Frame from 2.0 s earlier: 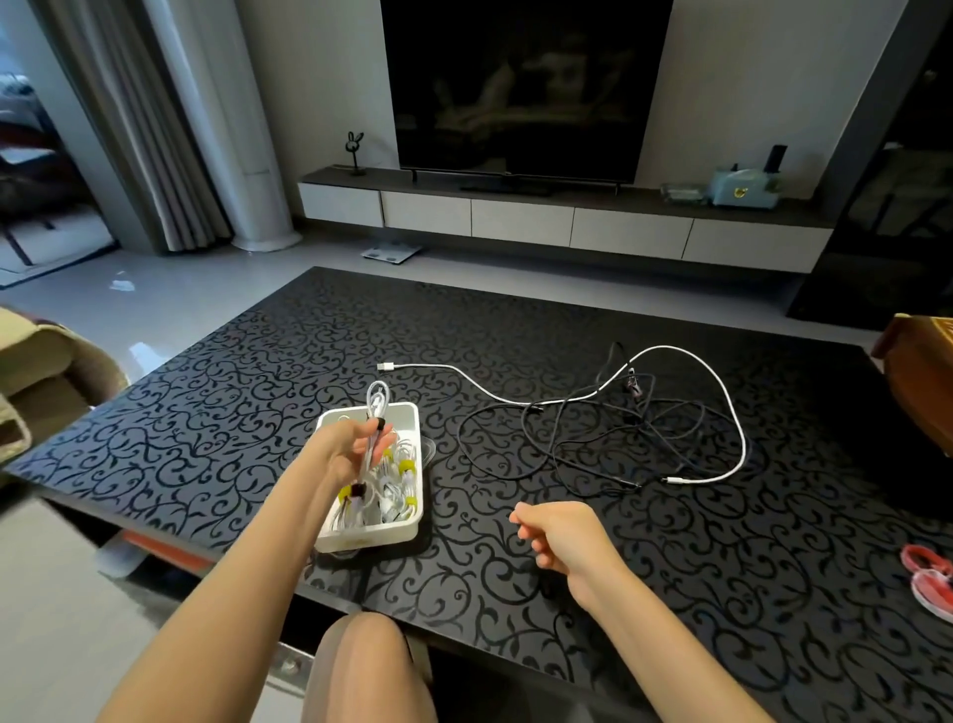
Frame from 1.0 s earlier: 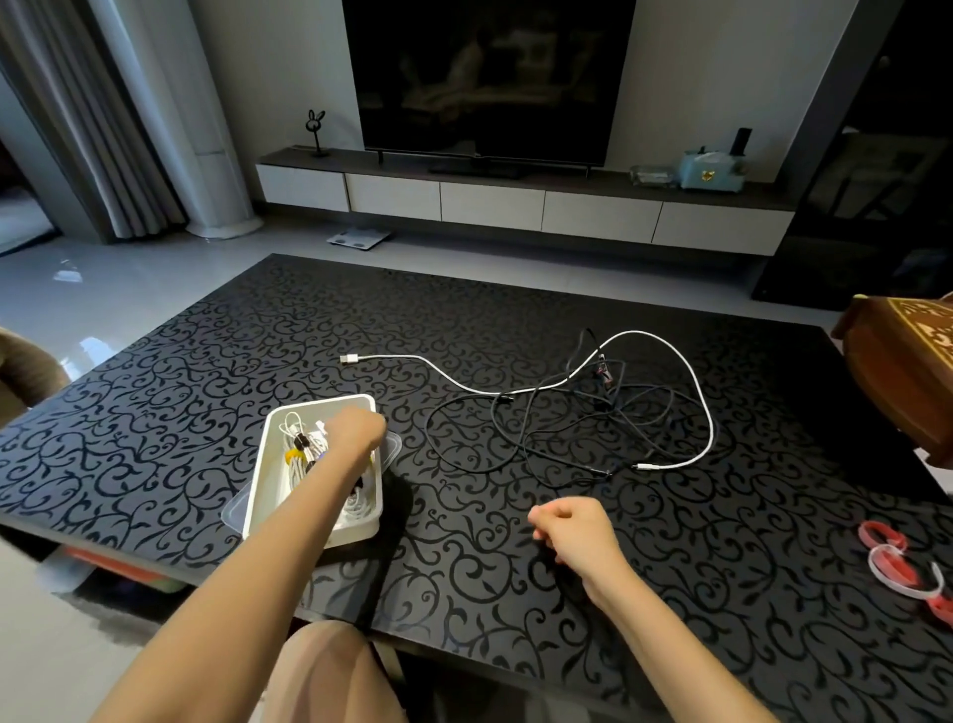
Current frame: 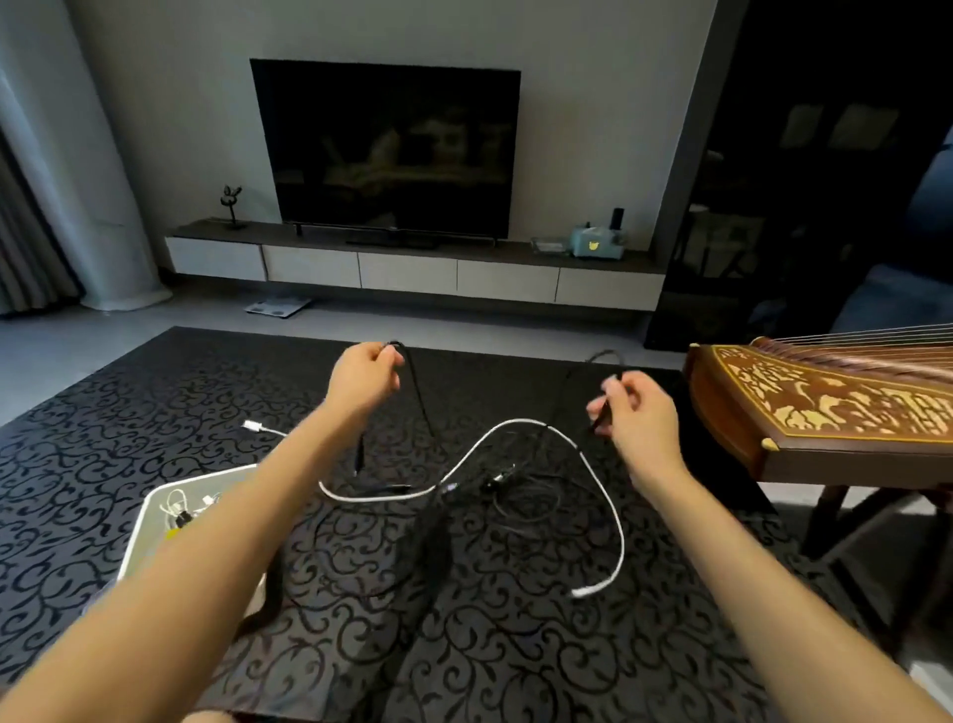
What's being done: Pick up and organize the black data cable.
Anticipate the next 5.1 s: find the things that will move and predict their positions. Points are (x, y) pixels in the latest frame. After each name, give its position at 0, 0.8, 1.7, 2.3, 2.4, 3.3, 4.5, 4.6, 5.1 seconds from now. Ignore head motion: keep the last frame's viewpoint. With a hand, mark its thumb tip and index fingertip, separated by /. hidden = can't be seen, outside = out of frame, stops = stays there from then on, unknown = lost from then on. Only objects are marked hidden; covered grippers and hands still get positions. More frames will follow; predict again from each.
black data cable with metal plugs: (593, 402) (712, 16) (588, 441) (552, 410) (551, 416) (537, 495) (572, 531) (560, 534) (513, 519)
thin black cable: (399, 373) (437, 574) stops
left hand: (390, 352)/(406, 370) (599, 385)/(611, 420) (537, 412)/(528, 437) (564, 400)/(563, 422) (564, 401)/(558, 420) (496, 422)/(526, 425) (565, 471)/(565, 522) (572, 470)/(585, 509) (419, 386)/(438, 435)
right hand: (608, 384)/(600, 400) outside (602, 445)/(596, 459) (570, 411)/(543, 374) (557, 423)/(526, 405) (566, 522)/(572, 549) (570, 508)/(573, 537) (557, 510)/(556, 543) (565, 573)/(557, 605)

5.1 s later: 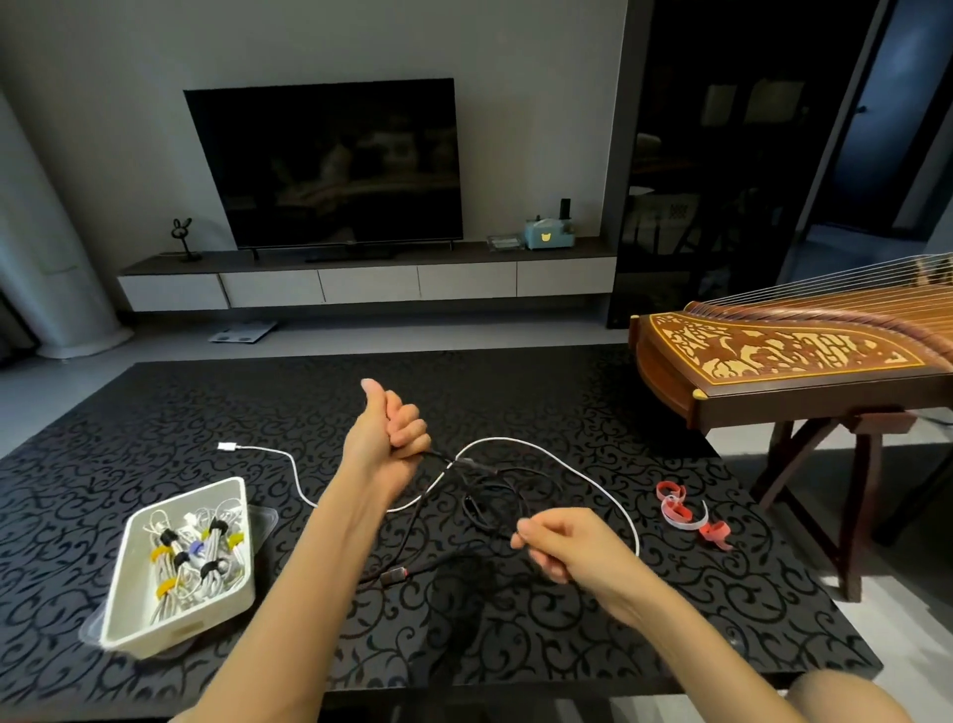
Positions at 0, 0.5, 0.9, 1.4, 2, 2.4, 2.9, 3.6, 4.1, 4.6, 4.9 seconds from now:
black data cable with metal plugs: (465, 480) (396, 437) (385, 421) (392, 430) (454, 434) (451, 450) (457, 437) (330, 398) (401, 432) (432, 423) (394, 411)
left hand: (370, 375)/(389, 414) (331, 361)/(364, 359) (303, 339)/(335, 349) (424, 337)/(437, 374) (477, 396)/(474, 431) (467, 394)/(479, 427) (469, 386)/(475, 423) (295, 321)/(309, 347) (394, 334)/(433, 405) (435, 354)/(477, 393) (362, 335)/(387, 370)
right hand: (515, 520)/(509, 547) (546, 509)/(542, 523) (522, 502)/(545, 533) (480, 436)/(478, 443) (462, 353)/(467, 375) (478, 370)/(483, 397) (471, 374)/(462, 404) (510, 510)/(515, 524) (465, 377)/(468, 405) (443, 389)/(456, 443) (445, 461)/(441, 477)

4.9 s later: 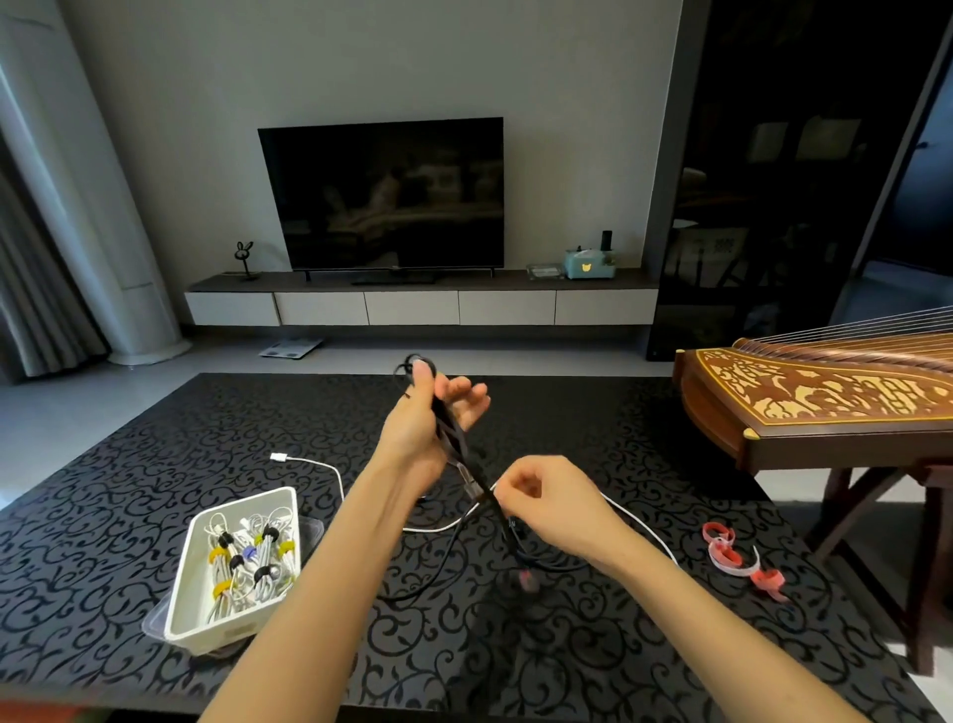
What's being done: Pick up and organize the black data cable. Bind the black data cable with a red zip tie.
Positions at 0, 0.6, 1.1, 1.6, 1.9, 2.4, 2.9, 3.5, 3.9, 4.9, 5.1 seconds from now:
black data cable with metal plugs: (450, 432) (417, 447) (489, 484) (520, 503) (555, 488) (573, 568) (593, 591) (618, 580) (607, 598) (573, 581) (568, 558)
red cable tie: (768, 583) (768, 583) (768, 583) (768, 583) (768, 583) (768, 583) (753, 584) (736, 585) (677, 548) (587, 539) (592, 543)
left hand: (423, 360)/(446, 394) (423, 351)/(423, 393) (541, 424)/(532, 474) (560, 489)/(567, 508) (581, 506)/(598, 503) (608, 523)/(610, 567) (608, 529)/(619, 559) (661, 542)/(640, 565) (646, 572)/(644, 581) (590, 527)/(616, 606) (571, 507)/(573, 537)
right hand: (495, 484)/(492, 500) (517, 522)/(504, 529) (516, 454)/(538, 437) (524, 467)/(551, 451) (535, 480)/(557, 484) (610, 524)/(614, 536) (742, 572)/(736, 572) (721, 593)/(722, 615) (678, 560)/(673, 560) (591, 560)/(585, 562) (608, 586)/(615, 560)

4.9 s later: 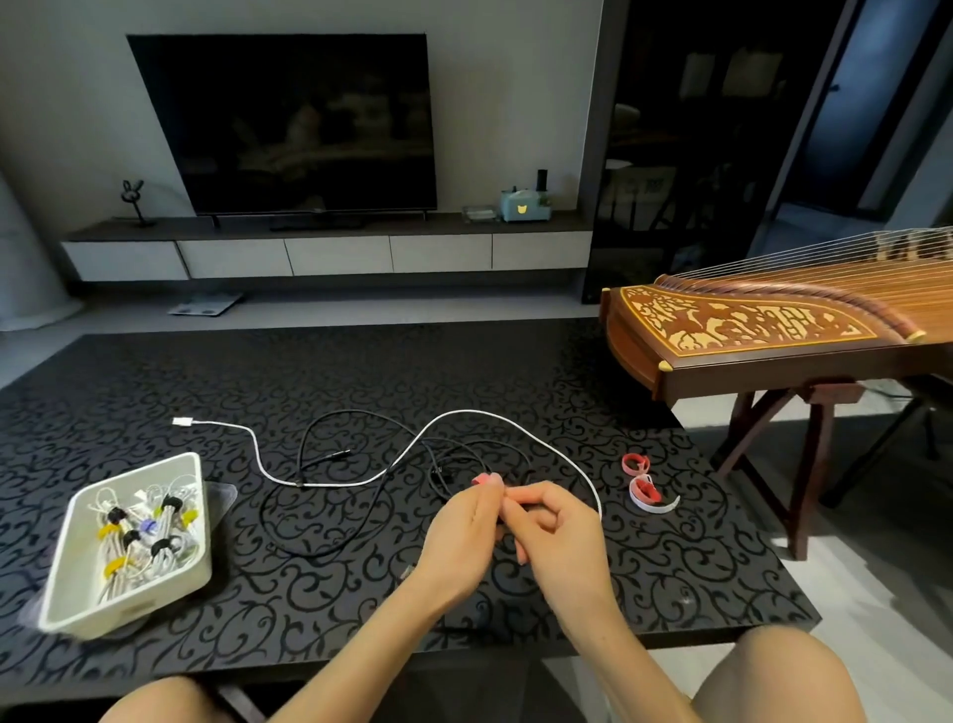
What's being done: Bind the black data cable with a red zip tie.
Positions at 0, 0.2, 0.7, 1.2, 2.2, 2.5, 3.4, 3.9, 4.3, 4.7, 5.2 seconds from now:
black data cable with metal plugs: (484, 522) (480, 500) (517, 503) (543, 518) (515, 535) (521, 539) (541, 472) (509, 511) (501, 493) (509, 478) (525, 458)
red cable tie: (485, 480) (489, 483) (518, 484) (550, 491) (533, 506) (546, 507) (545, 460) (537, 480) (529, 468) (529, 439) (542, 428)
left hand: (500, 467)/(527, 540) (482, 449)/(485, 478) (529, 446)/(518, 511) (546, 480)/(537, 502) (529, 494)/(517, 516) (542, 489)/(528, 540) (543, 445)/(536, 480) (538, 445)/(549, 476) (519, 415)/(525, 461) (524, 399)/(529, 445) (536, 399)/(543, 430)
right hand: (501, 499)/(495, 502) (516, 523)/(523, 498) (542, 497)/(532, 495) (557, 469)/(545, 477) (551, 455)/(537, 472) (557, 480)/(550, 448) (543, 446)/(529, 440) (519, 489)/(527, 483) (543, 462)/(516, 451) (529, 453)/(510, 436) (554, 436)/(545, 447)

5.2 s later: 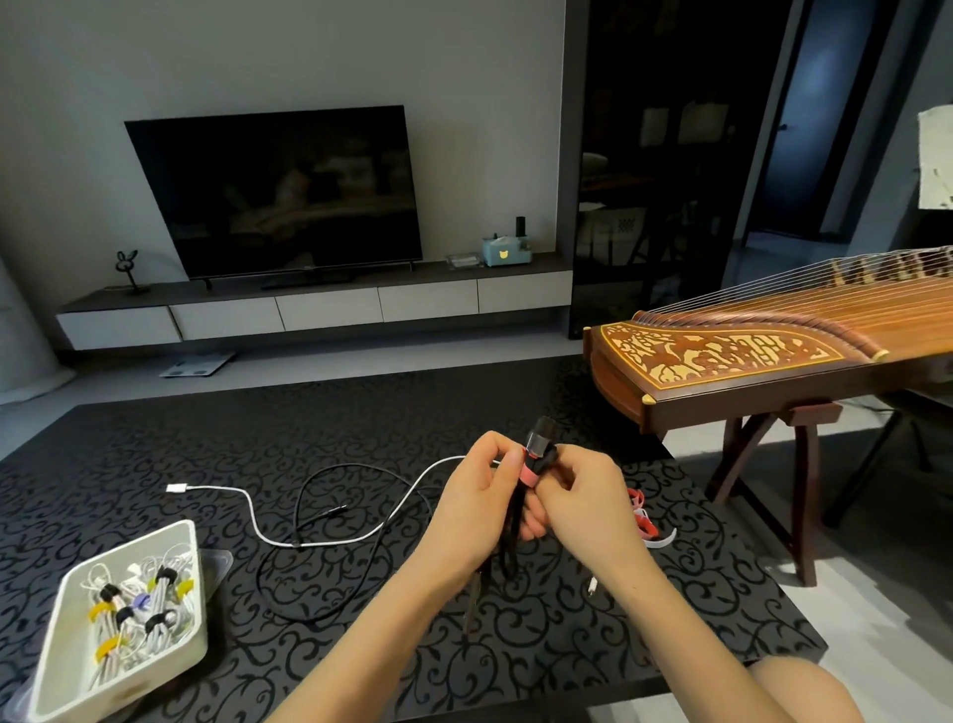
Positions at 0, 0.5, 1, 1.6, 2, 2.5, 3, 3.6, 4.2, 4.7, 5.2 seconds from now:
black data cable with metal plugs: (514, 504) (523, 489) (516, 508) (471, 525) (501, 522) (490, 539) (495, 542) (506, 520) (547, 508) (526, 557) (534, 545)
red cable tie: (527, 474) (529, 453) (532, 463) (504, 490) (527, 530) (513, 485) (526, 488) (517, 514) (537, 515) (533, 555) hidden
left hand: (520, 446)/(528, 475) (512, 428)/(522, 453) (519, 452)/(519, 473) (484, 482)/(485, 485) (500, 507)/(504, 524) (514, 492)/(509, 507) (536, 483)/(539, 497) (509, 507)/(504, 526) (506, 528)/(541, 512) (520, 554)/(509, 553) (518, 502)/(548, 557)
right hand: (541, 479)/(532, 492) (551, 451)/(539, 468) (555, 463)/(539, 475) (523, 501)/(522, 532) (514, 507)/(506, 531) (564, 440)/(540, 468) (532, 481)/(519, 496) (528, 527)/(514, 556) (531, 503)/(537, 517) (522, 547)/(526, 557) (550, 540)/(552, 528)

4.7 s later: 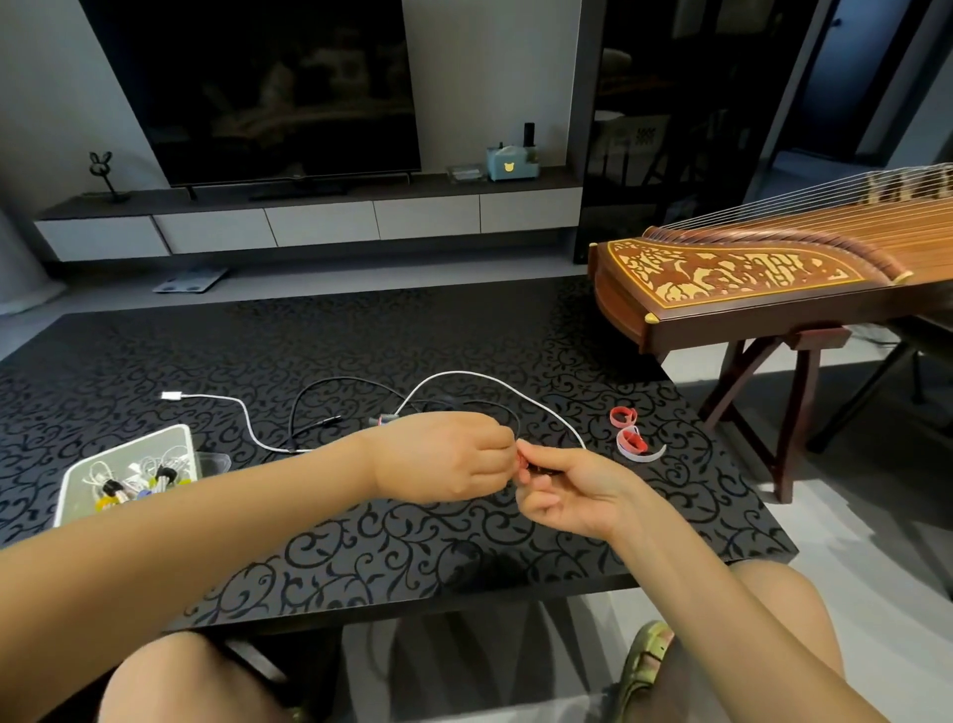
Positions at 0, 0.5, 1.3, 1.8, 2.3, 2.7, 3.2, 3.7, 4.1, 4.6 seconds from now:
black data cable with metal plugs: (514, 462) (523, 453) (590, 410) (601, 440) (598, 428) (616, 414) (535, 388) (479, 391) (466, 382) (488, 383)
red cable tie: (521, 461) hidden hidden hidden hidden hidden hidden (482, 415) hidden hidden
pale grey cable tie: (639, 450) (639, 450) (626, 452) (638, 448) (688, 423) (665, 403) (584, 340) (589, 317) (474, 313) (480, 349)
red cable tie: (633, 441) (633, 441) (633, 441) (616, 438) (611, 430) (637, 432) (623, 436) (607, 441) stops
left hand: (508, 459)/(497, 459) (510, 411)/(537, 465) (600, 417)/(596, 420) (608, 449)/(611, 448) (607, 436)/(599, 437) (649, 403)/(654, 416) (562, 386)/(562, 384) (469, 333)/(509, 360) (493, 374)/(489, 377) (485, 336)/(500, 396)
right hand: (510, 452)/(514, 462) (539, 448)/(542, 437) (651, 498)/(651, 481) (650, 464)/(650, 466) (685, 438)/(698, 445) (659, 407)/(657, 406) (557, 367)/(555, 369) (586, 334)/(573, 338) (500, 337)/(486, 341) (486, 365)/(492, 399)

